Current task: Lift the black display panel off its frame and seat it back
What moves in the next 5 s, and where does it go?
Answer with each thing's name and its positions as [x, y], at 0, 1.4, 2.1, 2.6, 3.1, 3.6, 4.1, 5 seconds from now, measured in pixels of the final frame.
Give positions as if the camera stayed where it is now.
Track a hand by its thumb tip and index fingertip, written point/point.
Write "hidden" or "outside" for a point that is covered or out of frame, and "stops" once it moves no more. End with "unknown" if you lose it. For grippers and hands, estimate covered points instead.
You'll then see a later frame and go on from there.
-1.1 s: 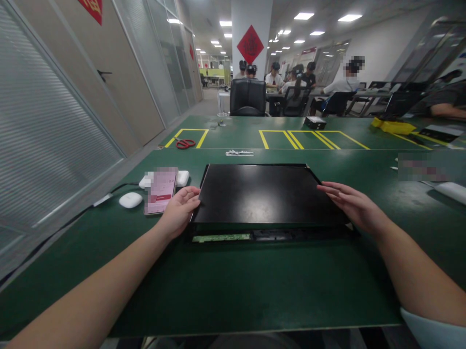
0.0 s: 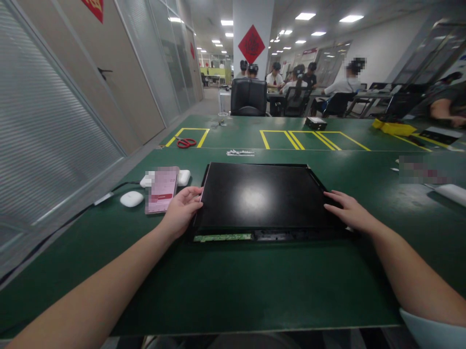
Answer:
left hand: [206, 205]/[199, 193] [204, 206]/[197, 191] [206, 201]/[197, 190] [206, 202]/[200, 191] [202, 202]/[205, 192] [202, 205]/[204, 194] [202, 207]/[208, 197] [199, 203]/[205, 188]

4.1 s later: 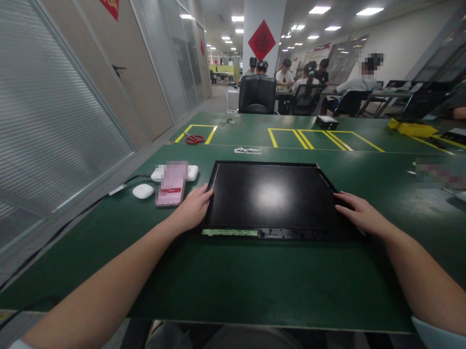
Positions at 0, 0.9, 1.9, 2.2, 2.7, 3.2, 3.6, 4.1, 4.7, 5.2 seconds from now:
black display panel: [270, 192] [267, 189] [268, 191] [269, 190] [268, 191] [267, 186] [272, 177] [307, 183] [382, 171] [392, 175]
left hand: [209, 203]/[216, 193] [207, 198]/[214, 184] [211, 192]/[206, 181] [213, 189]/[212, 183] [217, 196]/[218, 189] [215, 195]/[215, 180] [205, 190]/[205, 173] [204, 186]/[220, 183] [224, 218]/[227, 199] [224, 215]/[226, 199]
right hand: [335, 205]/[331, 195] [334, 205]/[331, 196] [336, 205]/[330, 197] [336, 205]/[331, 197] [336, 205]/[331, 196] [337, 202]/[335, 192] [354, 193]/[350, 188] [393, 194]/[397, 195] [403, 193]/[414, 184] [401, 195]/[411, 190]

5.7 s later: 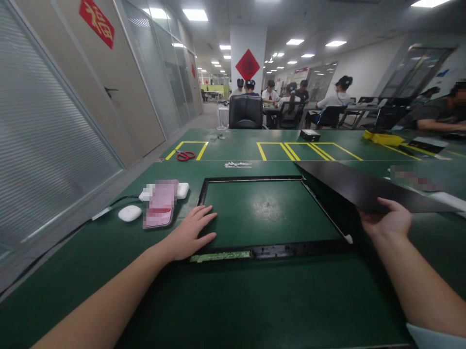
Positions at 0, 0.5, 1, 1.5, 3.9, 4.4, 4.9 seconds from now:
black display panel: [364, 183] [356, 183] [348, 182] [349, 181] hidden [277, 206] [276, 206]
left hand: [214, 235]/[218, 215] [215, 234]/[217, 215] [214, 234]/[217, 214] [214, 234]/[217, 215] [212, 221]/[203, 197] [205, 212]/[201, 196] [204, 212]/[201, 197]
right hand: [374, 201]/[381, 196] [364, 204]/[371, 199] [350, 201]/[343, 199] [345, 201]/[341, 201] unknown

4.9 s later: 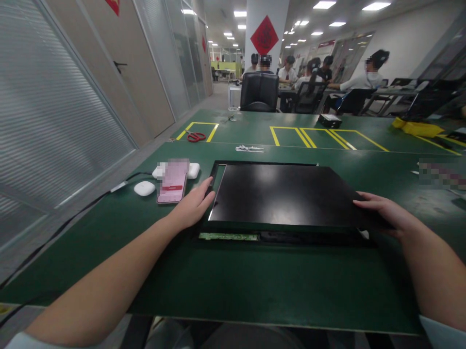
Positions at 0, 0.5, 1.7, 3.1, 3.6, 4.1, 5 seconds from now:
left hand: [214, 192]/[212, 178] [212, 188]/[212, 178] [207, 183]/[211, 180] stops
right hand: [349, 205]/[343, 193] [346, 204]/[342, 190] [343, 205]/[338, 186] stops

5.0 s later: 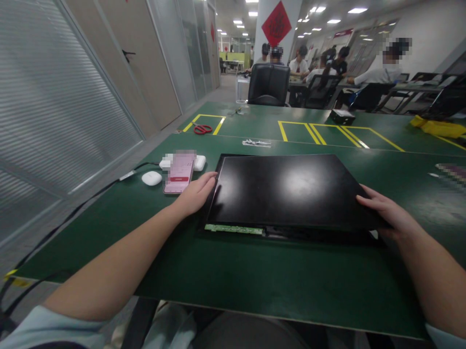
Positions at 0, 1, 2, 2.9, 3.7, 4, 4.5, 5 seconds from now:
black display panel: [287, 187] [285, 188] [283, 189] [278, 189] stops
left hand: [214, 179]/[217, 174] [216, 180]/[219, 176] [223, 194]/[225, 185] stops
right hand: [352, 203]/[346, 185] [348, 205]/[344, 187] [364, 198]/[365, 188] [359, 197]/[357, 187] [358, 201]/[354, 199] [354, 201]/[346, 212] [354, 200]/[353, 215] [352, 198]/[348, 191]

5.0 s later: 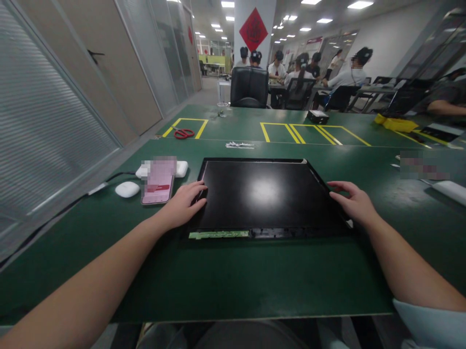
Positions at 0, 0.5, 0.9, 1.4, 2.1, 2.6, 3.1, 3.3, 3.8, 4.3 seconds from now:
right hand: [330, 193]/[326, 187] [308, 167]/[297, 164] [306, 162]/[303, 164] [320, 172]/[319, 171] [320, 193]/[316, 188] [319, 194]/[314, 185] [323, 230]/[311, 189] [327, 226]/[316, 189] [326, 225]/[314, 191] [325, 223]/[314, 193]

